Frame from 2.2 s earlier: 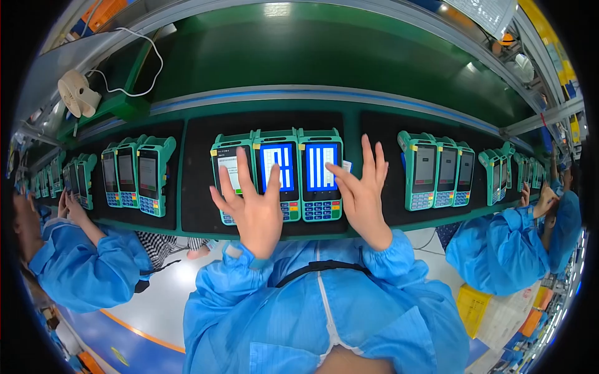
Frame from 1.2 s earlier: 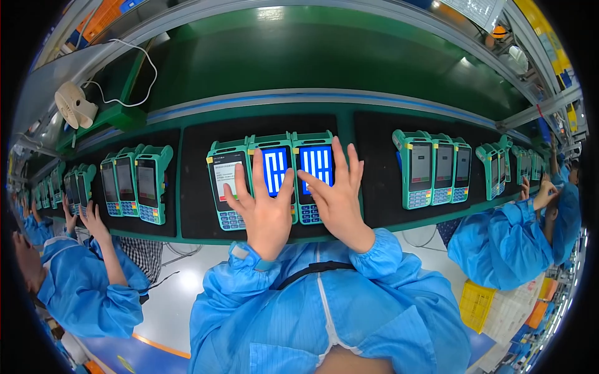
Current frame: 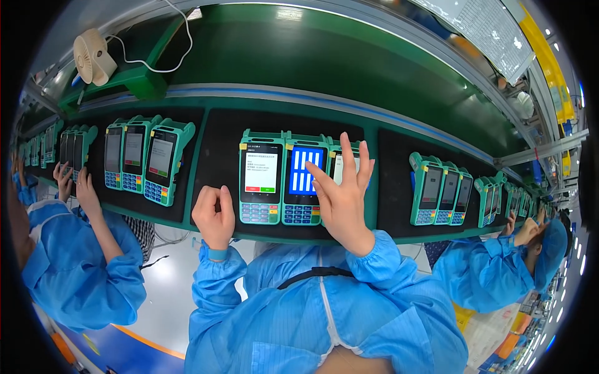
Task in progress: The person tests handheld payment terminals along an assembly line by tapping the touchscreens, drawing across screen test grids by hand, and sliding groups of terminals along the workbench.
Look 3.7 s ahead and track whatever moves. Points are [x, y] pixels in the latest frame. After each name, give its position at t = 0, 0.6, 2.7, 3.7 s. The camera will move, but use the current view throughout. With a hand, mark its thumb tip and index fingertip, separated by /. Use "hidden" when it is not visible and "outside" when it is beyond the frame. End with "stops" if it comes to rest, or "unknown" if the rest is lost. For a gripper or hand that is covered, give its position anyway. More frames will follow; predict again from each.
right hand: [315, 184]/[307, 170] [281, 196]/[269, 184] [270, 176]/[255, 163] [273, 163]/[263, 153]

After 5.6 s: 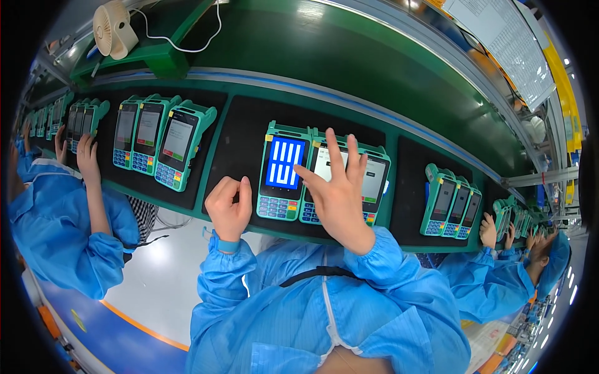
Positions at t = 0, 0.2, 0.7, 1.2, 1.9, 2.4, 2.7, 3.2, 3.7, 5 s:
black mat with three green payment terminals: [320, 178] [320, 178] [320, 178] [320, 178] [320, 178] [347, 178] [345, 175] [354, 180] [329, 184] [329, 184]
black mat with three green payment terminals: [456, 205] [456, 205] [456, 205] [456, 205] [456, 205] [473, 212] [460, 213] [468, 216] [457, 205] [457, 205]
black mat with three green payment terminals: [153, 138] [153, 138] [153, 138] [153, 138] [153, 138] [153, 138] [153, 138] [153, 138] [153, 138] [132, 134]
left hand: [245, 178]/[242, 190] [244, 177]/[241, 190] [227, 175]/[221, 166] [210, 156]/[191, 145] [224, 139]/[196, 143] [230, 139]/[220, 128] [247, 148]/[246, 129] [272, 160]/[271, 140] [159, 177]/[152, 156] [102, 204]/[94, 194]
right hand: [305, 183]/[296, 171] [296, 194]/[286, 180] [364, 215]/[367, 194] [382, 239]/[384, 227] [371, 240]/[373, 225] [353, 235]/[357, 226] [306, 218]/[310, 212] [231, 208]/[231, 199] [211, 199]/[209, 189] [184, 146]/[189, 138]

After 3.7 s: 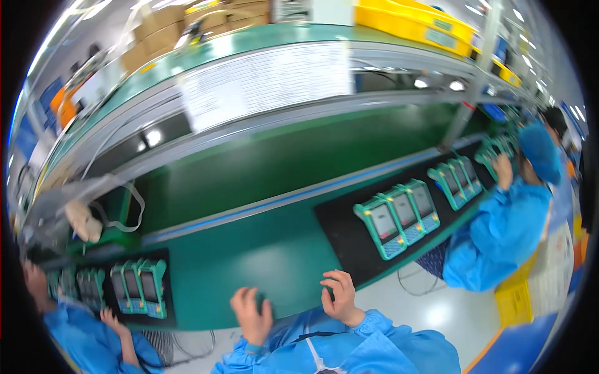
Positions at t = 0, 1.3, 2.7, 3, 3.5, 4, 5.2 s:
black mat with three green payment terminals: [137, 288] [236, 278] [214, 282] stops
black mat with three green payment terminals: [90, 289] [90, 289] [90, 289] [90, 289] [107, 286] [134, 294] [134, 294]
left hand: [267, 303]/[254, 290] [250, 337]/[238, 334] [223, 311]/[221, 298] [205, 311]/[203, 299] [138, 309]/[132, 320] [183, 326]/[165, 328] [193, 315]/[188, 304]
right hand: [326, 290]/[323, 283] [292, 265]/[288, 260] [276, 280]/[278, 244] [280, 278]/[281, 244] [282, 276]/[280, 244] [276, 279]/[277, 245] [247, 311]/[233, 302]

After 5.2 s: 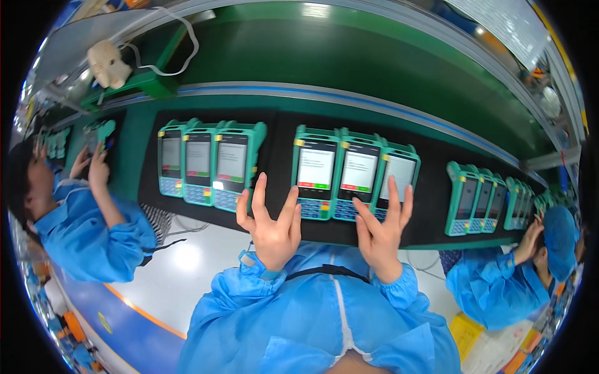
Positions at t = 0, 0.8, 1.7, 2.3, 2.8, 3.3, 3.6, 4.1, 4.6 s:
left hand: [292, 207]/[294, 192] [218, 189]/[217, 178] unknown
right hand: [360, 218]/[354, 204] [329, 230]/[320, 218] [346, 231]/[340, 217] [396, 172]/[390, 159] [413, 183]/[409, 170] [403, 220]/[399, 207] [388, 216]/[385, 201] [392, 179]/[387, 165] [392, 200]/[386, 188]

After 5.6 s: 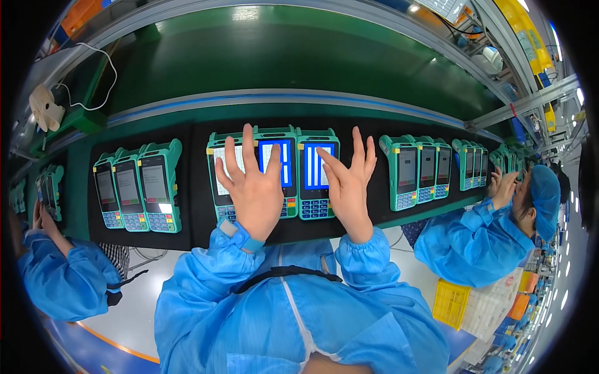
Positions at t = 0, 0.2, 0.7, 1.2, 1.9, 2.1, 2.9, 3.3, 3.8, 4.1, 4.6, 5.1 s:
left hand: [267, 172]/[274, 152] [267, 205]/[274, 187] [261, 172]/[267, 151] [261, 195]/[269, 177] [236, 200]/[238, 182] [189, 220]/[192, 217] [215, 233]/[212, 247] stops
right hand: [328, 166]/[318, 155] [330, 197]/[320, 186] [333, 166]/[323, 155] [340, 186]/[331, 174] [307, 188]/[297, 175] [255, 180]/[246, 169] [271, 206]/[256, 193] [244, 205]/[230, 195] [245, 171]/[232, 161] [249, 187]/[235, 179] [258, 201]/[243, 192] [259, 184]/[246, 175]

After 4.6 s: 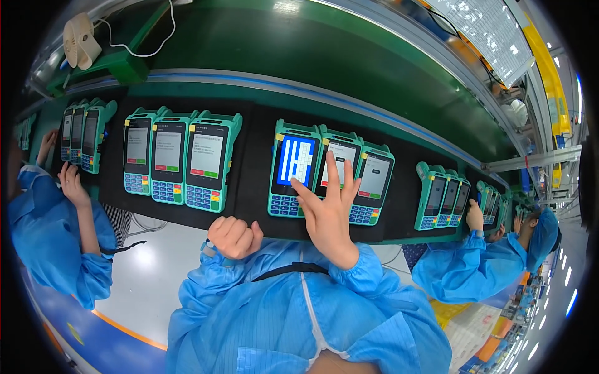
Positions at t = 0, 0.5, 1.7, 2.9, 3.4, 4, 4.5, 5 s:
black mat with three green payment terminals: [172, 158] [172, 158] [172, 158] [172, 158] [172, 158] [172, 158] [163, 154] [155, 158]
left hand: [249, 221]/[246, 233] [249, 220]/[245, 233] [248, 221]/[244, 234] [108, 175]/[98, 187] [82, 169]/[80, 178] [73, 156]/[72, 159] [65, 169]/[66, 182] [68, 170]/[64, 171]
right hand: [304, 196]/[292, 185] [310, 181]/[299, 169] [284, 180]/[276, 166] [209, 224]/[210, 207] [195, 220]/[196, 204] [192, 226]/[192, 211] [205, 226]/[204, 212] [200, 224]/[199, 211]

